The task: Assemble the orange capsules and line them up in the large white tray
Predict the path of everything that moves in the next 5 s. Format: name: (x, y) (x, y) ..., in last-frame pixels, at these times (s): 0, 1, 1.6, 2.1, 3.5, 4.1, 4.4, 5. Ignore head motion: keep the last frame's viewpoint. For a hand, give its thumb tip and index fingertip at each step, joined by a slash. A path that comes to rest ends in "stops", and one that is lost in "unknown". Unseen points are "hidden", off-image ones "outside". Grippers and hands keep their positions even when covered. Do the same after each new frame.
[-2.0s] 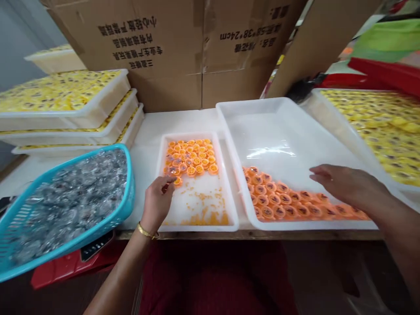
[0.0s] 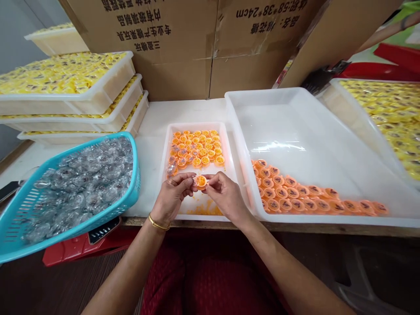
orange capsule: (201, 182) (208, 179) (210, 177) (210, 177) (213, 180) (287, 170) stops
clear printed capsule lid: (194, 181) (196, 185) (203, 179) (210, 176) hidden hidden hidden hidden
left hand: (195, 179)/(196, 175) (200, 184)/(198, 180) (204, 175)/(200, 171) (210, 174)/(204, 180) (220, 183)/(216, 182) (213, 184)/(210, 180) (190, 177)/(191, 175) (168, 178)/(168, 176)
right hand: (205, 185)/(210, 185) (213, 179)/(215, 179) (213, 178)/(216, 178) (214, 180)/(215, 180) (219, 181)/(218, 173) (288, 168)/(287, 167) (276, 159)/(271, 156) (173, 184)/(175, 176)

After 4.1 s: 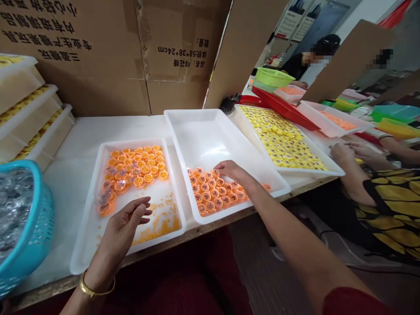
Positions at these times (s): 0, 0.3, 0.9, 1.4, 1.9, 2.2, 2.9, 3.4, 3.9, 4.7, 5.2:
orange capsule: hidden hidden (110, 206) (115, 208) (138, 211) (137, 211) (136, 214) (138, 201) (138, 200) (139, 198) (141, 201)
clear printed capsule lid: hidden hidden hidden hidden (118, 209) (120, 210) (119, 205) (129, 203) (135, 201) (138, 197) (134, 197)
left hand: (148, 205)/(150, 200) (124, 203)/(129, 199) (100, 210)/(101, 207) (94, 207)/(99, 210) (120, 206)/(122, 203) (119, 206)/(122, 206) (113, 206)/(112, 206) (132, 202)/(129, 197) (133, 200)/(131, 202) (138, 202)/(141, 188) (142, 203)/(152, 192)
right hand: (216, 172)/(215, 171) (205, 167)/(202, 165) (109, 214)/(112, 204) (113, 212)/(120, 205) (144, 214)/(139, 199) (145, 207)/(129, 210) (143, 208)/(140, 212) (146, 202)/(145, 204) (147, 202)/(144, 202) (146, 200)/(147, 201) (143, 201)/(147, 203)

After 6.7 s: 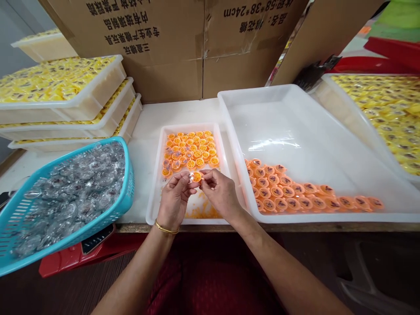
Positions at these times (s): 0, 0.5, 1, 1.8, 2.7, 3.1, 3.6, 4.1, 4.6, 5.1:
orange capsule: (197, 177) (196, 177) (196, 179) (203, 183) (270, 178) (296, 176) stops
orange capsule: hidden hidden hidden hidden hidden hidden (200, 178) (201, 188) (197, 188) (197, 188)
left hand: (191, 176)/(188, 174) (199, 175)/(196, 174) (200, 175)/(196, 174) (209, 185)/(204, 188) (187, 181)/(189, 179) (170, 179)/(174, 182) (168, 171)/(166, 170) (169, 166)/(169, 169) (187, 182)/(184, 180) (191, 181)/(188, 184)

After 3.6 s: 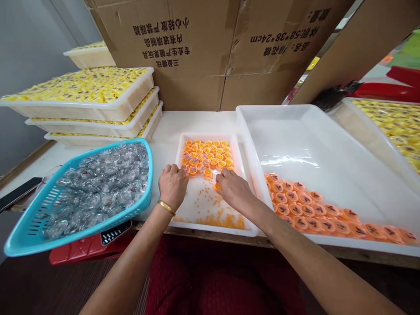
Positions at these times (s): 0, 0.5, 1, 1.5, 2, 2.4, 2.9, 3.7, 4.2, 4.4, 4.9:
orange capsule: (217, 186) (217, 196) (214, 195) (216, 195) (220, 190) (221, 188) (219, 189) (220, 188) (220, 189) (223, 190) (220, 192)
clear printed capsule lid: hidden hidden (205, 188) (210, 195) (212, 192) (215, 189) (218, 188) (220, 187) (220, 188) hidden hidden
left hand: (187, 176)/(184, 174) (189, 171)/(189, 174) (207, 188)/(204, 186) (213, 187)/(209, 190) (210, 188)/(208, 190) (213, 188)/(211, 189) (218, 188)/(214, 183) (220, 187)/(214, 185) (224, 185)/(217, 186) (226, 188)/(220, 188) (227, 193)/(220, 190)
right hand: (219, 187)/(219, 184) (221, 198)/(214, 189) (216, 198)/(215, 195) (217, 200)/(220, 197) (218, 194)/(221, 189) (219, 194)/(221, 187) (221, 194)/(220, 187) (221, 193)/(220, 186) (221, 193)/(221, 187) (224, 191)/(222, 183) (223, 191)/(220, 186)

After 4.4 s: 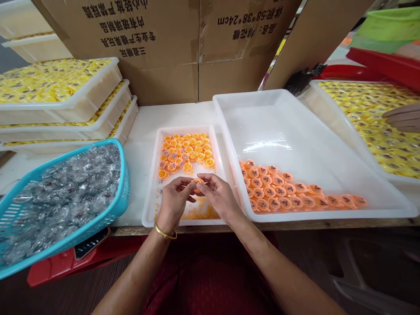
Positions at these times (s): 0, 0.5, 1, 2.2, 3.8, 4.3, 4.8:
orange capsule: (198, 183) (200, 185) (206, 187) hidden hidden hidden hidden
left hand: (198, 181)/(195, 181) (200, 186)/(196, 184) (195, 188)/(189, 183) (154, 182)/(160, 177) unknown
right hand: (197, 184)/(197, 176) (196, 184)/(195, 180) (191, 193)/(189, 184) (309, 161)/(306, 166) (186, 184)/(187, 173) unknown

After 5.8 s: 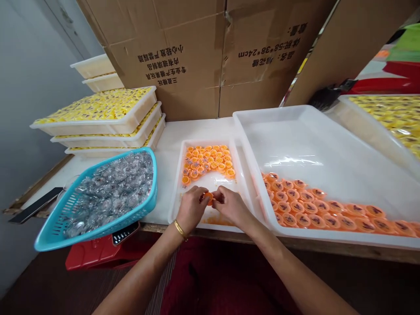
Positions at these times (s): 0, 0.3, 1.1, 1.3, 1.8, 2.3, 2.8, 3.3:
orange capsule: (209, 198) (213, 198) (215, 196) stops
clear printed capsule lid: hidden hidden (199, 194) (202, 198) (201, 198) (199, 198) (206, 189) (216, 194)
left hand: (209, 196)/(210, 194) (198, 186)/(202, 183) (196, 191)/(195, 195) (198, 195)/(198, 199) (198, 201)/(200, 198) (200, 200)/(201, 196) (208, 196)/(205, 187) (215, 199)/(218, 182)
right hand: (213, 200)/(214, 198) (216, 197)/(214, 192) (218, 195)/(217, 192) (220, 195)/(218, 190) stops

